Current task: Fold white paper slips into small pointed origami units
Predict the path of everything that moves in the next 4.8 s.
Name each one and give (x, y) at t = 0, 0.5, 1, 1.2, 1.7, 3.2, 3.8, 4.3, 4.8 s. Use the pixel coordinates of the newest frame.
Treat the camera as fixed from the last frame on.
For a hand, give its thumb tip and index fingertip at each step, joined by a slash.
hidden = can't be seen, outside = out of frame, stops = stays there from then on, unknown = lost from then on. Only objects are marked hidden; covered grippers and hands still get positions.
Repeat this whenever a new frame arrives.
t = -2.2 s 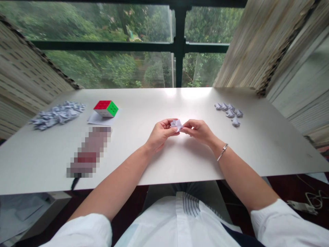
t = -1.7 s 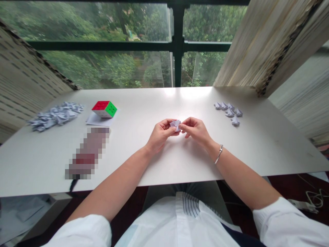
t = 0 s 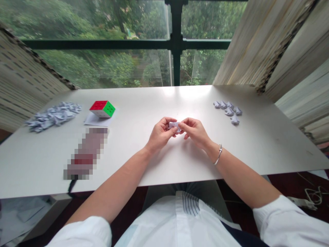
left hand: (180, 128)/(176, 122) (180, 126)/(178, 128) (182, 128)/(180, 128) (180, 127)/(178, 127) (178, 126)/(177, 126) (176, 125)/(173, 127) (176, 124)/(174, 124) (175, 123)/(172, 120) (176, 126)/(174, 119)
right hand: (178, 123)/(180, 127) (181, 120)/(183, 123) (180, 121)/(183, 125) (178, 121)/(181, 125) (175, 124)/(179, 129) (176, 130)/(179, 135) (176, 127)/(180, 131) (175, 128)/(179, 121) (180, 121)/(180, 118)

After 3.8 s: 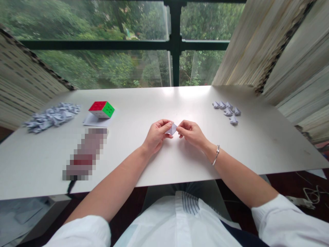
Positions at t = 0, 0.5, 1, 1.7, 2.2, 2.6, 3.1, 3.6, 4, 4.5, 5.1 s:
small white folded origami paper: (172, 128) (174, 124) (177, 122) (175, 120) (175, 123) (179, 124) (182, 125) (178, 126) (176, 126) (175, 126) (174, 127)
left hand: (175, 124)/(173, 125) (174, 123)/(171, 120) (175, 126)/(174, 120) (173, 120)/(170, 123) (174, 123)/(171, 124) (177, 126)/(174, 126) (180, 132)/(177, 129) (177, 126)/(176, 127) (175, 125)/(174, 127) stops
right hand: (176, 128)/(179, 131) (175, 128)/(178, 121) (179, 121)/(179, 119) (179, 123)/(180, 122) (177, 126)/(179, 125) (178, 125)/(181, 127) (179, 124)/(183, 128) (177, 127)/(180, 125) (179, 126)/(178, 126) (178, 128)/(177, 126) (176, 128)/(174, 126)

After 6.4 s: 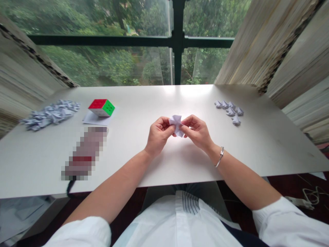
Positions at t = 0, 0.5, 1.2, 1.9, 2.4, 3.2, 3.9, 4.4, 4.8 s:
small white folded origami paper: (177, 125) (179, 128) (180, 132) (178, 130) (179, 128) (179, 131) (180, 130) (180, 130) (179, 133)
left hand: (177, 126)/(173, 124) (179, 129)/(175, 127) (182, 132)/(178, 130) (181, 129)/(176, 129) (180, 128)/(175, 127) (179, 132)/(176, 129) (179, 132)/(177, 128) (185, 134)/(180, 133) (180, 127)/(177, 130)
right hand: (179, 127)/(183, 126) (182, 125)/(184, 128) (181, 129)/(184, 131) (181, 127)/(180, 126) (181, 127)/(183, 126) (183, 130)/(183, 134) (182, 125)/(186, 129) (180, 126)/(184, 130) (178, 129)/(183, 132)

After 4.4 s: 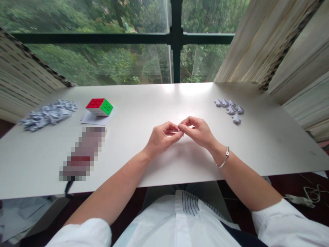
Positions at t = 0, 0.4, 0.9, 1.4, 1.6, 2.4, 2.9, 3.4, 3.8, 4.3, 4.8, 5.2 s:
small white folded origami paper: (179, 130) (177, 132) (177, 125) (178, 125) (178, 126) (180, 129) (179, 128) (176, 130) (177, 130) (175, 126) (173, 125) (171, 123)
left hand: (183, 134)/(179, 132) (178, 126)/(175, 129) (181, 131)/(176, 126) (179, 131)/(177, 127) (179, 132)/(178, 127) (179, 132)/(179, 128) (176, 131)/(177, 127) (174, 131)/(175, 128) (176, 132)/(177, 129) (181, 131)/(177, 124) (180, 128)/(175, 122) (177, 128)/(171, 117)
right hand: (178, 126)/(182, 129) (176, 129)/(182, 131) (178, 128)/(183, 127) (179, 127)/(183, 125) (180, 126)/(179, 121) (183, 125)/(181, 124) (182, 126)/(180, 125) (179, 128)/(178, 127) (179, 128)/(178, 126) (181, 127)/(180, 126) (179, 126)/(180, 127) (177, 128)/(177, 126)

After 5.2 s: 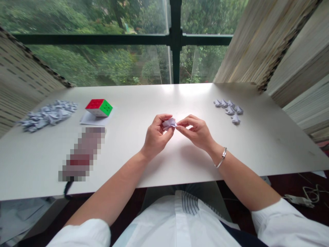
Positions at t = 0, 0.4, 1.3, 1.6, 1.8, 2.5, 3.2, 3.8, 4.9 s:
small white folded origami paper: (170, 123) (171, 124) (175, 119) (175, 120) (175, 120) (173, 120) (176, 119) stops
left hand: (176, 129)/(170, 118) (175, 130)/(171, 118) (174, 124)/(173, 115) (175, 127)/(173, 115) (174, 127)/(170, 114) (174, 126)/(169, 118) (173, 124)/(172, 121) (176, 129)/(176, 124) (174, 125)/(173, 123)
right hand: (176, 128)/(176, 127) (175, 131)/(174, 127) (176, 127)/(179, 124) (178, 128)/(178, 125) (177, 128)/(178, 126) (178, 128)/(177, 126) (180, 127)/(183, 119) (179, 127)/(178, 125) (176, 127)/(182, 127)

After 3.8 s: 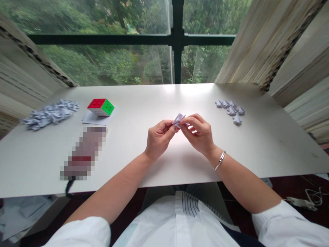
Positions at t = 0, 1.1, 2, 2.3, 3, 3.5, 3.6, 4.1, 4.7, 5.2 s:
small white folded origami paper: (179, 121) (178, 120) (177, 119) (173, 117) (176, 119) (177, 121) (176, 121) (175, 120) (175, 122) (173, 121)
left hand: (178, 129)/(177, 124) (176, 125)/(175, 123) (177, 127)/(174, 123) (175, 123)/(171, 119) (179, 126)/(174, 122) (181, 128)/(177, 122) stops
right hand: (181, 127)/(180, 125) (178, 127)/(184, 127) (180, 125)/(184, 125) (180, 125)/(182, 126) (181, 125)/(183, 127) (181, 124)/(183, 127) (181, 124)/(183, 126) (181, 124)/(182, 125) (181, 123)/(183, 125) (184, 118)/(185, 121)

